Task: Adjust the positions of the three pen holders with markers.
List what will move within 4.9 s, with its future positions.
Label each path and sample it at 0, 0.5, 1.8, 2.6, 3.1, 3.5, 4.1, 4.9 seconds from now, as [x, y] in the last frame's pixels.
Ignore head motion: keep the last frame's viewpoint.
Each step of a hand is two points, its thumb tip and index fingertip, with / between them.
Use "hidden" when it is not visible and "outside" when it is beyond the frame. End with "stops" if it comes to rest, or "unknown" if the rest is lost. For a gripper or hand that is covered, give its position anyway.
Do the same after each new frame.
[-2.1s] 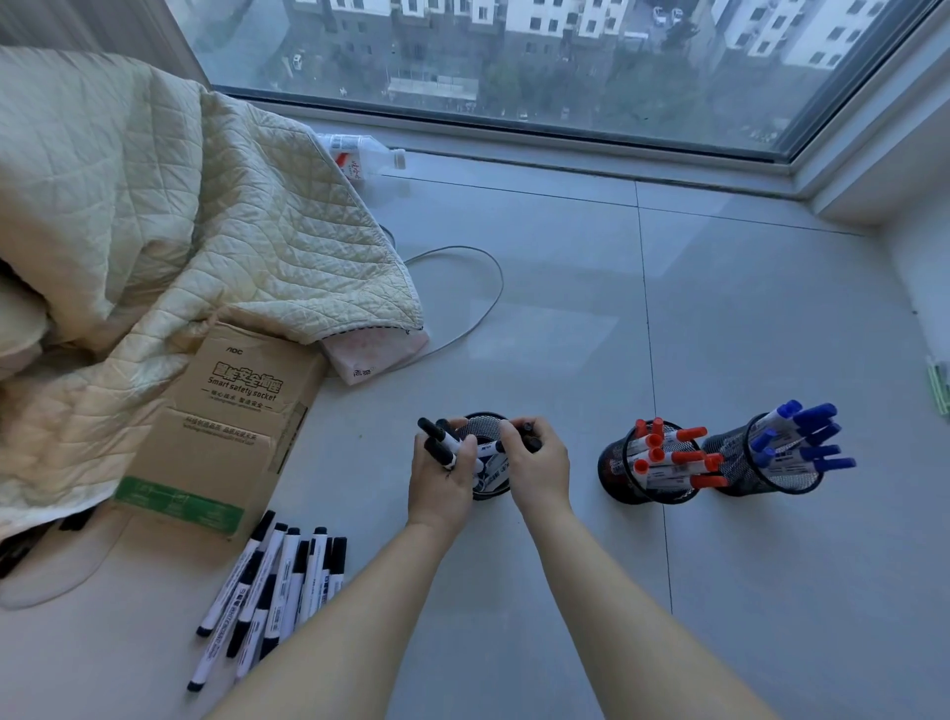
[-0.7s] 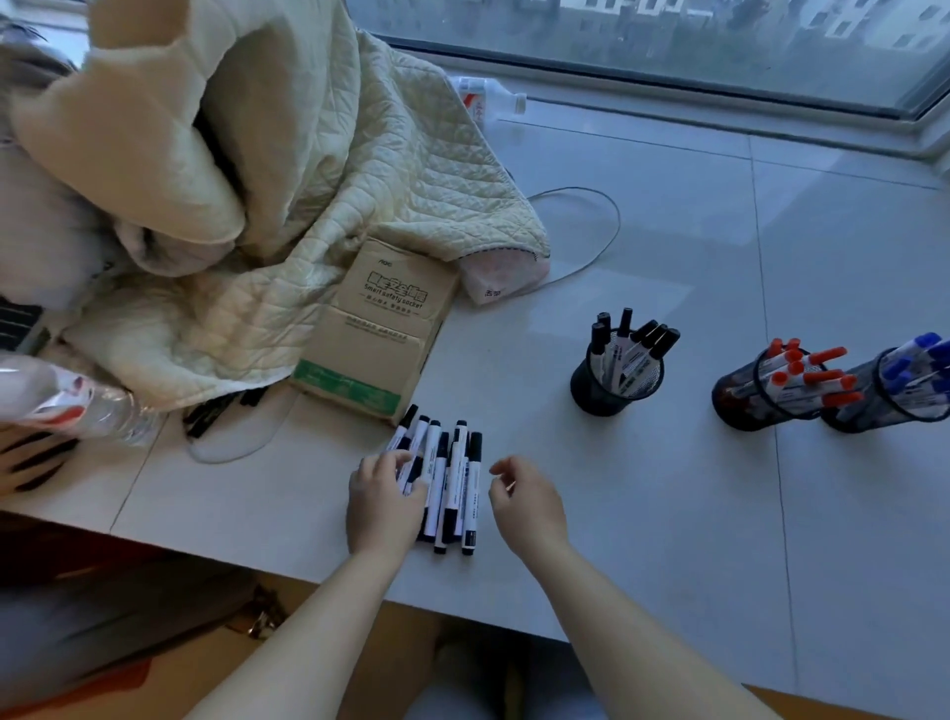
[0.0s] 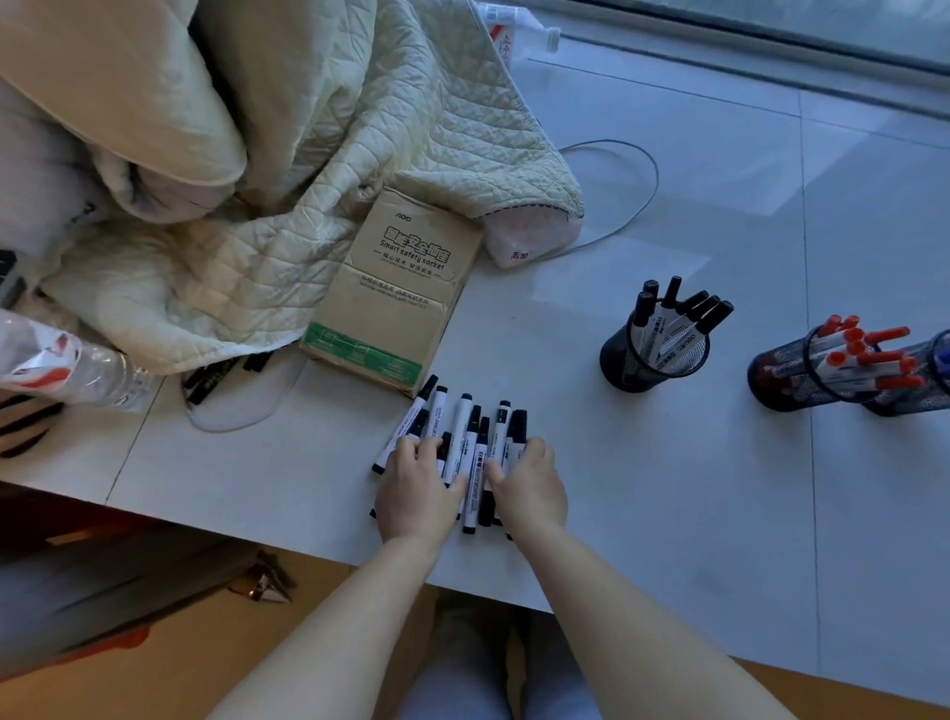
bunch of black-capped markers: [462, 457] [484, 452] [544, 430] [627, 291] [635, 312] [666, 332] [672, 325] hidden
bunch of black-capped markers: [505, 457] [527, 464] [683, 487] [746, 322] [740, 346] [739, 358] [729, 353] hidden
left hand: [462, 464]/[435, 436] [504, 467]/[468, 435] [540, 446]/[526, 442] [656, 275]/[670, 313] [649, 291]/[660, 309] [692, 320]/[688, 328] [681, 294]/[671, 288] [645, 357]/[626, 337]
right hand: [491, 454]/[522, 450] [519, 466]/[541, 463] [652, 477]/[671, 480] [696, 303]/[717, 320] [695, 337]/[705, 337] [703, 348]/[709, 356] [725, 347]/[719, 333] [712, 360]/[727, 342]

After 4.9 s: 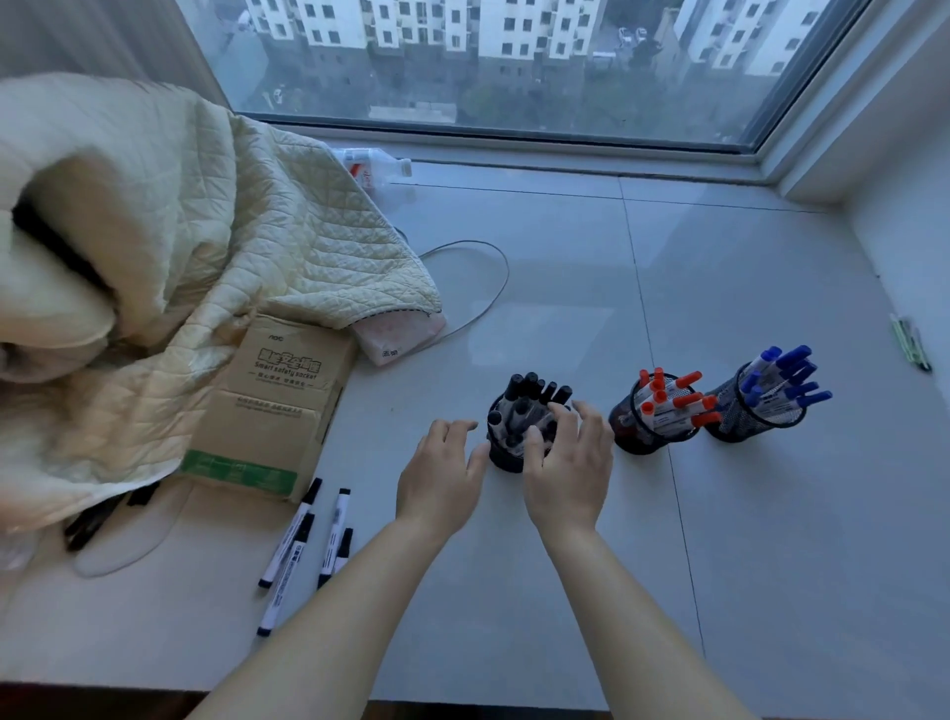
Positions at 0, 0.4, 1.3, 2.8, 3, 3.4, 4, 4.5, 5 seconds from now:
pair of black-capped markers: [288, 555] [288, 555] [296, 541] [441, 383] [463, 381] [481, 406] [497, 410] [521, 402] [505, 409]
pair of black-capped markers: [337, 543] [337, 543] [381, 551] [552, 392] [541, 408] hidden hidden hidden hidden
left hand: [479, 436]/[470, 418] [313, 546]/[311, 523] [312, 550]/[290, 536] [467, 362]/[481, 384] [486, 363]/[499, 377] [495, 381]/[517, 385] [505, 380]/[515, 392] [541, 375]/[544, 390] [527, 380]/[526, 392]
right hand: [536, 430]/[550, 410] [413, 542]/[414, 510] [379, 543]/[383, 543] [546, 382]/[550, 382] [552, 375]/[552, 375] [555, 394]/[545, 386] [558, 412]/[554, 399] [544, 433]/[548, 410] [520, 407]/[511, 401]

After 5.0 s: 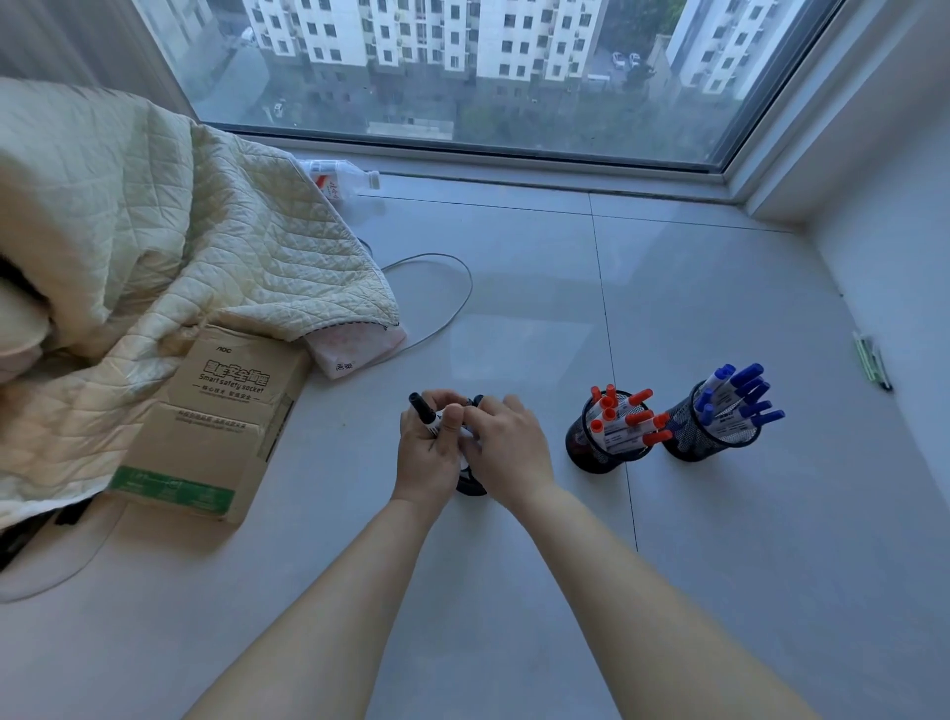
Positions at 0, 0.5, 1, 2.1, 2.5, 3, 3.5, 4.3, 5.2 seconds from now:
pair of black-capped markers: [438, 426] [421, 427] [448, 447] hidden hidden hidden hidden hidden hidden
white marker with black cap: hidden hidden hidden hidden [457, 440] [436, 445] [366, 434] [350, 460] [422, 480]
white marker with black cap: hidden hidden hidden hidden [478, 444] [487, 434] [563, 392] [499, 467] [501, 466]
left hand: [461, 396]/[466, 409] [437, 394]/[447, 402] [440, 409]/[436, 403] [469, 421]/[462, 409] [458, 433]/[458, 429] [438, 431]/[432, 431] [316, 440]/[326, 457] [403, 468]/[395, 465] [442, 481]/[451, 478]
right hand: [463, 424]/[456, 417] [482, 419]/[487, 411] [495, 420]/[497, 417] [499, 413]/[507, 396] [480, 441]/[479, 427] [486, 427]/[491, 420] [569, 426]/[553, 420] [505, 453]/[506, 445] [534, 464]/[520, 452]

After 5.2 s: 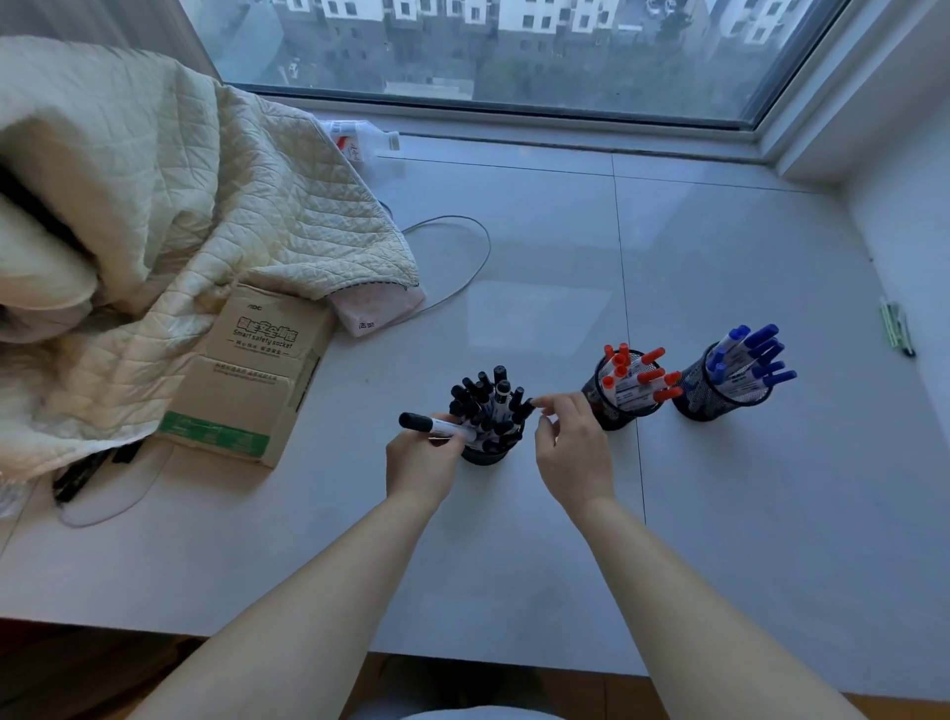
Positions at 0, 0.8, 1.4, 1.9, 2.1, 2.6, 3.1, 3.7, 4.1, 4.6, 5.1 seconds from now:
mesh pen holder with black markers: [487, 430] [487, 430] [487, 430] [487, 430] [487, 430] [487, 430] [482, 429] [482, 428] [482, 430] [488, 424] [485, 394]
white marker with black cap: hidden [501, 411] [495, 408] [554, 371] [571, 353] [604, 373] [547, 391] [505, 413] [499, 421] hidden hidden
left hand: [460, 430]/[468, 426] [464, 434]/[458, 428] [461, 436]/[458, 428] [461, 436]/[459, 428] [465, 442]/[444, 416] [488, 458]/[450, 417] [498, 448]/[467, 411] [498, 448]/[465, 406] [500, 448]/[467, 406] [503, 439]/[466, 406] [497, 406]/[460, 378]
right hand: [546, 416]/[533, 404] [543, 398]/[531, 390] [497, 402]/[501, 387] [599, 350]/[604, 344] [608, 365]/[609, 363] [558, 390]/[570, 378] [525, 394]/[528, 383] [517, 397]/[513, 370] [512, 395]/[493, 383] [619, 425]/[621, 422] [597, 406]/[663, 382]

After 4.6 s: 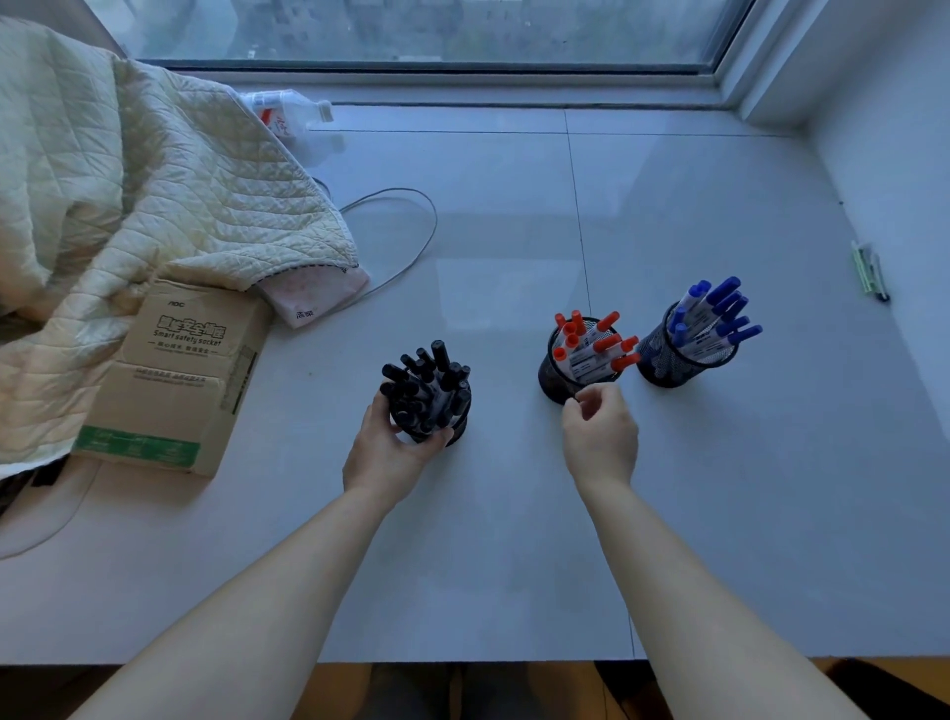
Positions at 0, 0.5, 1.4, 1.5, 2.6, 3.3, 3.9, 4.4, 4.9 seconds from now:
mesh pen holder with black markers: [432, 410] [426, 378] stops
mesh pen holder with red markers: [580, 361] [590, 356] [563, 421] [560, 428] [545, 446] stops
white marker with red cap: hidden hidden hidden hidden [515, 451] [518, 448] [463, 425] [471, 419] [440, 428]
white marker with red cap: hidden hidden hidden hidden [576, 440] [582, 435] [626, 366] [654, 402] [588, 446]
left hand: [450, 424]/[410, 392] [442, 390]/[403, 363] [472, 430]/[471, 420] [476, 429]/[480, 423] [525, 447]/[517, 444] [528, 439]/[516, 432] [423, 397]/[423, 420] [487, 453]/[500, 443] [485, 440]/[484, 432]
right hand: [574, 399]/[577, 395] [553, 381]/[623, 349] [521, 443]/[577, 388] [518, 452]/[575, 395] [577, 442]/[577, 444] [571, 430]/[578, 431] [679, 375]/[669, 372] [594, 425]/[600, 410] [583, 444]/[580, 440]

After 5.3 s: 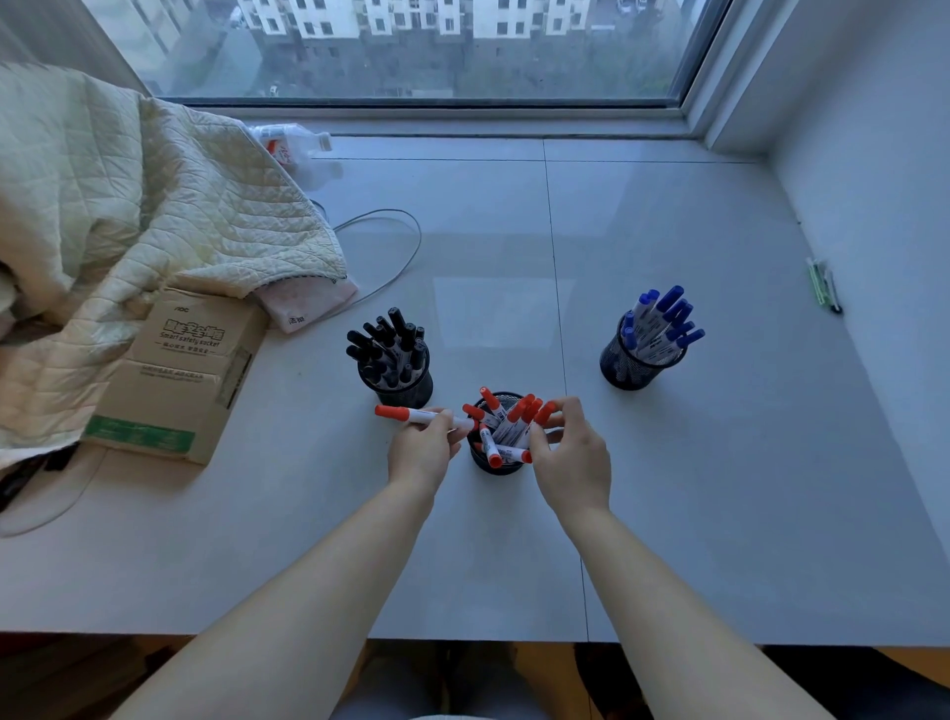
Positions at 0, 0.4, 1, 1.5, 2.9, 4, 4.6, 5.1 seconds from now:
white marker with red cap: [425, 419] [446, 412] [475, 429] [485, 434] hidden hidden hidden hidden
white marker with red cap: [490, 447] [490, 447] [490, 447] [490, 447] [407, 376] [420, 411] [445, 418] [485, 436]
white marker with red cap: [512, 453] [512, 453] [512, 453] [512, 456] [599, 427] [514, 446] [503, 456] [513, 461]
left hand: [445, 413]/[453, 413] [462, 409]/[460, 409] [473, 418]/[465, 418] [467, 447]/[475, 429] [441, 397]/[445, 387] [444, 411]/[451, 410] [454, 411]/[455, 411] [491, 439]/[492, 434]
right hand: [536, 422]/[544, 413] [535, 432]/[532, 425] [534, 438]/[529, 439] [518, 457]/[517, 442] [541, 432]/[550, 422] [520, 445]/[522, 434] [509, 460]/[510, 456] [516, 461]/[520, 462]

